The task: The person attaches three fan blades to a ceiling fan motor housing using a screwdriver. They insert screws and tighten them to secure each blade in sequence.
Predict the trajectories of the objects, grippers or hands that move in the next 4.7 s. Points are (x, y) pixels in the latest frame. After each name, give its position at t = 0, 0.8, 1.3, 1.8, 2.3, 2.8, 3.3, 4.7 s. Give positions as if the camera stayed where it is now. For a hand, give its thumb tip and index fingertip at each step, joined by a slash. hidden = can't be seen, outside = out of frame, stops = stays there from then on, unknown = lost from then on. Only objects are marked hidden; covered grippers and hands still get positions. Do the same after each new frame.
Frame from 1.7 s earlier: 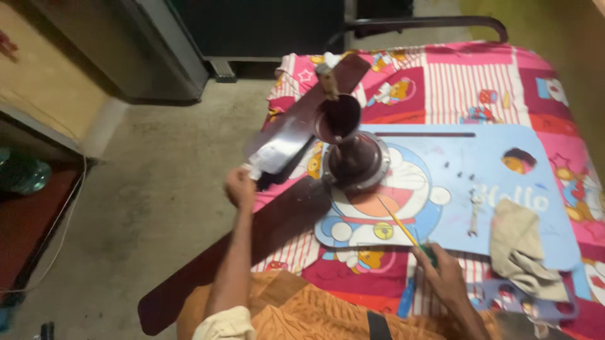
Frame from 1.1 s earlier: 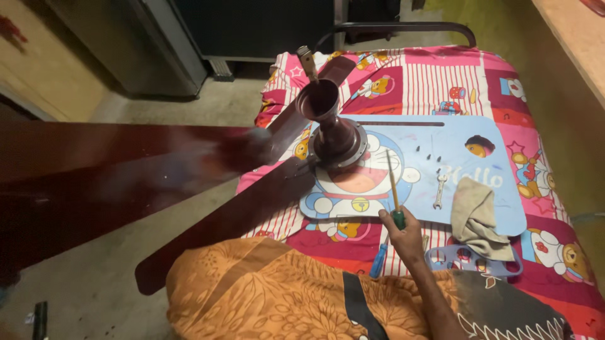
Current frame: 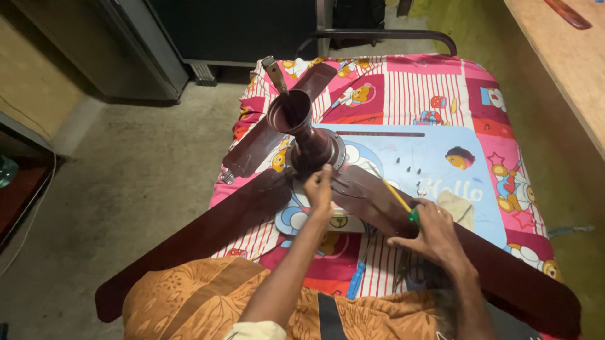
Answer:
maroon ceiling fan motor with downrod and one blade: (315, 149) (312, 155) (316, 152) (326, 153) (335, 154) (340, 151) (349, 156) (349, 152)
maroon fan blade: (454, 247) (457, 240) (450, 237) (453, 238) (443, 244) (450, 253) (461, 262) (461, 247)
green-handled screwdriver: (406, 207) (404, 195) (400, 196) (403, 195) (409, 209) (413, 209) (436, 198) (451, 185)
left hand: (326, 167)/(330, 175) (314, 134)/(283, 125) (322, 137)/(308, 120) (335, 130)/(329, 125) (344, 127)/(331, 119) (335, 173)/(319, 145) (349, 179)/(326, 153) (374, 181)/(330, 163)
right hand: (390, 244)/(415, 215) (388, 232)/(413, 199) (390, 235)/(414, 200) (394, 240)/(417, 199) (402, 255)/(428, 208) (401, 248)/(427, 221) (417, 224)/(437, 225) (430, 210)/(446, 214)

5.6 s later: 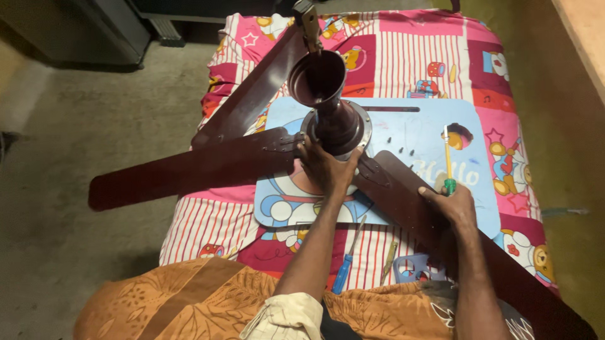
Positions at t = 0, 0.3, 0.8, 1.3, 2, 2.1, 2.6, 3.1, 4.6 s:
maroon ceiling fan motor with downrod and one blade: (337, 127) (336, 125) (338, 133) (335, 128) (341, 136) (341, 138) (350, 153) stops
maroon fan blade: (454, 238) (450, 240) (450, 240) (442, 237) (444, 254) (435, 256) (413, 265) (396, 255) (408, 253)
small dark screw: (412, 153) (412, 153) (403, 158) hidden hidden hidden hidden (375, 164) (376, 169)
left hand: (360, 149)/(308, 135) (357, 151)/(309, 133) (360, 160)/(303, 124) (356, 154)/(308, 116) (357, 107)/(327, 69) (360, 115)/(331, 71) (372, 131)/(364, 92) (363, 135)/(363, 101) (360, 140)/(360, 103)
right hand: (425, 190)/(441, 197) (445, 175)/(460, 184) (409, 162)/(409, 156) (422, 175)/(427, 184) (449, 189)/(452, 200) (442, 199)/(446, 210) (425, 202)/(429, 207) (377, 163)/(375, 160) (378, 174)/(378, 166)

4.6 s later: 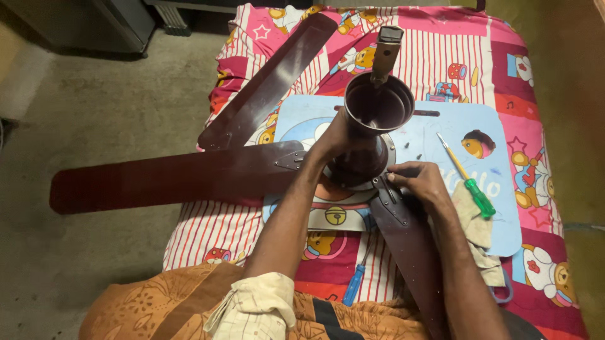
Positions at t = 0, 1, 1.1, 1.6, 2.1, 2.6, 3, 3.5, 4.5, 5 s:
maroon fan blade: (418, 262) (418, 269) (417, 269) (407, 269) stops
small dark screw: (389, 174) (381, 175) (380, 176) (371, 177) stops
left hand: (373, 142)/(375, 104) (374, 151)/(360, 113) (375, 155)/(347, 121) (374, 161)/(348, 129) stops
right hand: (389, 178)/(389, 170) (386, 178)/(383, 170) (385, 179)/(382, 171) (381, 183)/(374, 176) (376, 183)/(375, 175) (378, 185)/(373, 177) (377, 184)/(375, 175) (378, 183)/(376, 175) (377, 181)/(379, 176) (375, 182)/(380, 180)

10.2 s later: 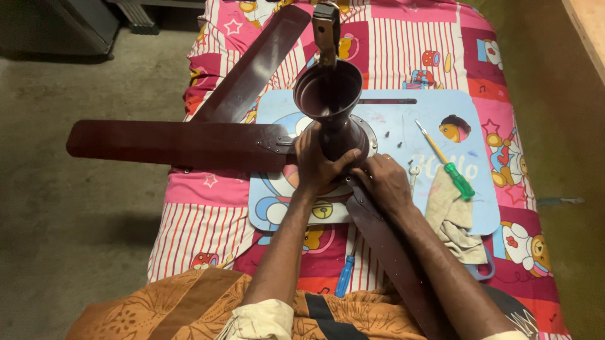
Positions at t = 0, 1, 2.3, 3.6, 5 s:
maroon fan blade: (399, 264) (407, 269) (414, 266) (424, 269) (426, 275)
small dark screw: (400, 144) (400, 144) (370, 169) (359, 175) (361, 179)
left hand: (359, 154)/(326, 120) (358, 155)/(323, 119) (344, 170)/(323, 155) (353, 177)/(351, 176) (355, 177)/(358, 166)
right hand: (355, 171)/(367, 169) (359, 175)/(371, 170) (374, 170)/(373, 166) (416, 194)/(414, 187) (416, 195)/(412, 189)

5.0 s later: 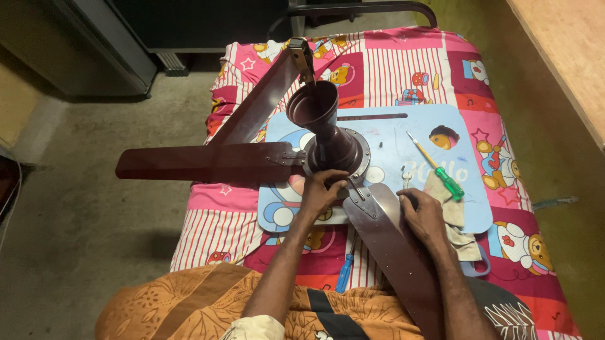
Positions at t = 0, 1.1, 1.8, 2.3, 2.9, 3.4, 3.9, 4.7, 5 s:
green-handled screwdriver: (436, 167) (437, 169) (382, 160) (361, 152) (346, 149) (349, 152) stops
right hand: (403, 198)/(400, 193) (441, 196)/(454, 185) (393, 144)/(398, 126) (358, 140)/(364, 123) (341, 131)/(342, 121) (340, 137)/(345, 121) (343, 140)/(350, 133) (333, 140)/(345, 133) (338, 140)/(354, 136)

